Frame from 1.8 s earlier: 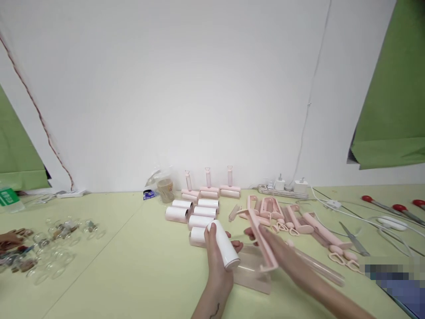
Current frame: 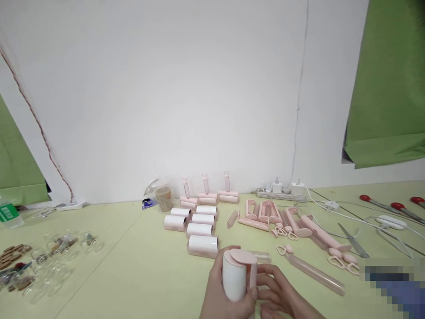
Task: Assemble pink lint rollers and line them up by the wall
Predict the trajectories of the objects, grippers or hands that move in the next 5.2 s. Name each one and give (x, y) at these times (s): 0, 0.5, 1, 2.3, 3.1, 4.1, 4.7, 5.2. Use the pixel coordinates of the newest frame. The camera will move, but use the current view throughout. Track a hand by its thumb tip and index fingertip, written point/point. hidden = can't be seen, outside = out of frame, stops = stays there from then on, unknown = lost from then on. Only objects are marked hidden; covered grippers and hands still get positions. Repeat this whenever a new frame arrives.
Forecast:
white lint roll: (234, 278) (256, 266) (257, 291) (257, 297) (264, 313) (253, 303) (254, 299) (252, 297)
pink roller frame: (248, 267) (263, 253) (256, 275) (257, 283) (256, 300) (255, 287) stops
translucent roller cover: (239, 275) (237, 274) (263, 308) (260, 306) (268, 318) (255, 309) (254, 307) (253, 304)
translucent pink handle tube: (260, 257) (260, 257) (260, 257) (255, 269) (256, 283) (248, 264) (247, 262) (247, 260)
pink loop cap: (285, 250) (285, 250) (285, 250) hidden hidden hidden (244, 238) (245, 239)
left hand: (254, 289)/(241, 254) (243, 294)/(227, 241) (252, 318)/(237, 266) (249, 305)/(238, 267) outside/(237, 298) (255, 293)/(226, 236) (257, 261)/(261, 267) (260, 261)/(258, 262)
right hand: (267, 310)/(252, 271) (269, 262)/(259, 246) (265, 280)/(256, 275) (272, 263)/(268, 272) (266, 282)/(267, 286) unknown

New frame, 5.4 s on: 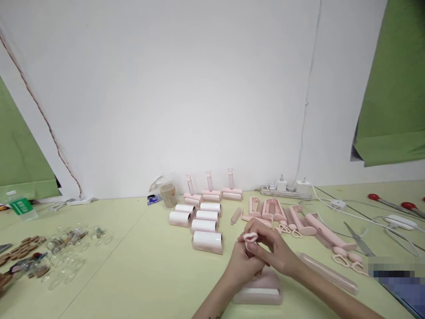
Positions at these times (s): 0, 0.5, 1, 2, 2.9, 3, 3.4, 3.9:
white lint roll: (257, 292) (259, 294) (254, 294) (229, 202) stops
pink roller frame: (262, 280) (265, 282) (256, 283) (229, 198) stops
translucent roller cover: (257, 299) (258, 301) (251, 299) (229, 205) stops
translucent pink handle tube: (252, 257) (252, 257) (252, 258) (227, 187) stops
pink loop cap: (250, 238) (250, 234) (252, 243) (226, 178) stops
white lint roll: (207, 239) (207, 239) (207, 239) (208, 241) (261, 263) (262, 261) (275, 250) (265, 272)
translucent roller cover: (207, 248) (207, 248) (207, 248) (210, 250) (252, 257) (249, 254) (234, 242) (249, 251)
pink roll end plugs: hidden hidden hidden hidden hidden hidden (266, 244) (254, 265)
left hand: (261, 260)/(261, 259) (262, 263)/(260, 261) (256, 264)/(246, 234) (210, 249)/(194, 230) (259, 229)/(243, 233) (250, 224)/(237, 232) (222, 226)/(217, 221) (253, 262)/(252, 244)
right hand: (247, 244)/(249, 245) (240, 234)/(234, 260) (269, 300)/(254, 263) (226, 192)/(225, 188) (259, 243)/(242, 251) (259, 245)/(247, 251) (271, 237)/(262, 233) (256, 254)/(252, 256)

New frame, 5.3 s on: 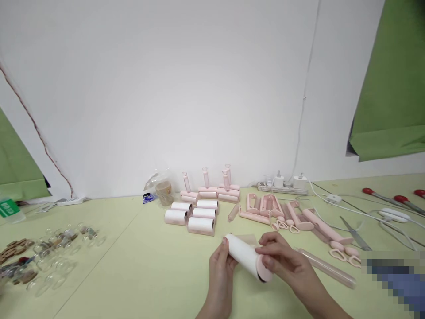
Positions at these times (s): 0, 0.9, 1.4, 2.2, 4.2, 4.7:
white lint roll: (247, 256) (229, 260) (226, 260) (223, 260) (233, 261) (254, 254)
translucent roller cover: (246, 241) (246, 241) (246, 241) (246, 241) (246, 241) (255, 271)
pink roller frame: (255, 217) (255, 217) (247, 211) (232, 247) (246, 253) (256, 241)
pink roll end plugs: (264, 268) (232, 288) (232, 287) (231, 284) hidden hidden
left hand: (227, 237)/(238, 238) (220, 236)/(234, 249) (215, 235)/(231, 248) (213, 237)/(220, 234) (248, 260)/(239, 247) (242, 276)/(234, 248)
right hand: (264, 257)/(259, 255) (266, 251)/(252, 240) (245, 208)/(246, 209) (228, 244)/(225, 236) (250, 278)/(240, 254) (267, 246)/(254, 234)

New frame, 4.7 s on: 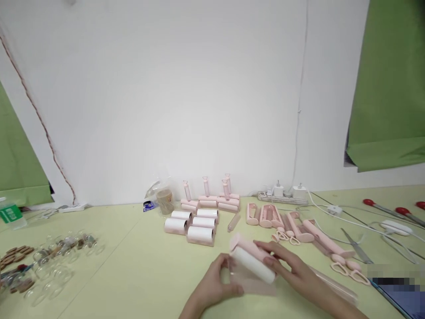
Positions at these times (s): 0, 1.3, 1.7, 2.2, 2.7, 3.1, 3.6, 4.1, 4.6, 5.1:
white lint roll: (253, 264) (254, 296) (255, 296) (256, 310) (258, 304) (257, 307) (255, 303) (253, 303) (251, 303) hidden
translucent roller cover: (251, 280) (256, 303) (258, 305) (261, 316) (261, 309) (257, 313) hidden hidden hidden hidden
pink roller frame: (254, 251) (254, 281) (256, 284) (245, 302) (253, 290) (258, 294) stops
translucent pink handle tube: (234, 222) (234, 223) (254, 258) (252, 266) (252, 269) (248, 262) (251, 268) (249, 269) (249, 267) hidden
pink loop cap: (277, 237) (277, 237) (277, 237) (277, 237) (277, 237) (280, 231) (261, 236) (248, 245) (245, 243) (246, 242)
left hand: (241, 288)/(233, 259) (243, 315)/(237, 273) (245, 313)/(239, 271) outside/(237, 304) outside/(238, 287) (260, 289)/(233, 229) (266, 253)/(264, 264) (264, 265)/(263, 268) (271, 262)/(263, 258) (242, 241)/(251, 257)
right hand: (266, 256)/(253, 243) (229, 219)/(230, 216) (256, 264)/(255, 261) (250, 271)/(259, 268) (273, 265)/(268, 252) (280, 237)/(277, 239) (257, 244)/(254, 237) (248, 251)/(237, 230) (242, 244)/(245, 258) (241, 247)/(232, 249)

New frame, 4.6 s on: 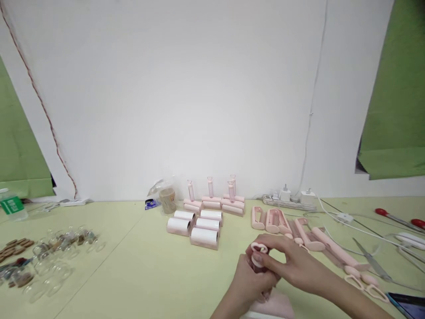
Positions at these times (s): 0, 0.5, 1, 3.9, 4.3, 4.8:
white lint roll: (264, 316) hidden hidden (230, 216) stops
pink roller frame: (275, 305) (275, 305) (272, 303) (231, 211) stops
translucent pink handle tube: (261, 276) hidden hidden (231, 197) stops
pink loop cap: (259, 251) (257, 249) (262, 258) (231, 183) stops
white lint roll: (205, 236) (205, 236) (205, 236) (202, 236) (253, 268) (290, 285)
translucent roller cover: (204, 244) (204, 244) (204, 244) (202, 245) (242, 271) (235, 245)
left hand: (283, 271)/(273, 266) (253, 247)/(260, 264) (258, 251)/(264, 259) (210, 246)/(187, 235) (253, 293)/(238, 225) (243, 256)/(228, 232)
right hand: (253, 251)/(256, 266) (251, 254)/(240, 255) (254, 260)/(241, 257) (231, 217)/(231, 206) (258, 251)/(239, 266) (275, 251)/(267, 254)

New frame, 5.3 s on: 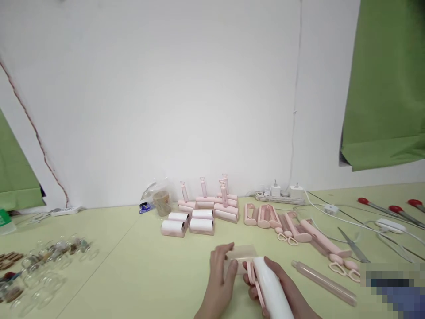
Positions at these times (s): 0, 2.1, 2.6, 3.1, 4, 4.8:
white lint roll: (272, 289) (223, 255) (207, 261) (216, 262) (217, 264) (217, 266)
pink roller frame: (250, 214) (250, 214) (249, 215) (252, 216) (273, 262) (226, 263)
pink loop cap: hidden hidden hidden hidden (276, 284) (280, 266)
pink roll end plugs: (253, 276) hidden (210, 278) (224, 286) (228, 287) hidden
left hand: (239, 265)/(239, 252) (218, 250)/(229, 249) (203, 242)/(209, 246) (208, 242)/(205, 239) stops
right hand: (257, 258)/(250, 272) (231, 295)/(210, 280) (239, 207)/(239, 202) (244, 210)/(245, 209) (267, 251)/(264, 246) (222, 246)/(217, 245)

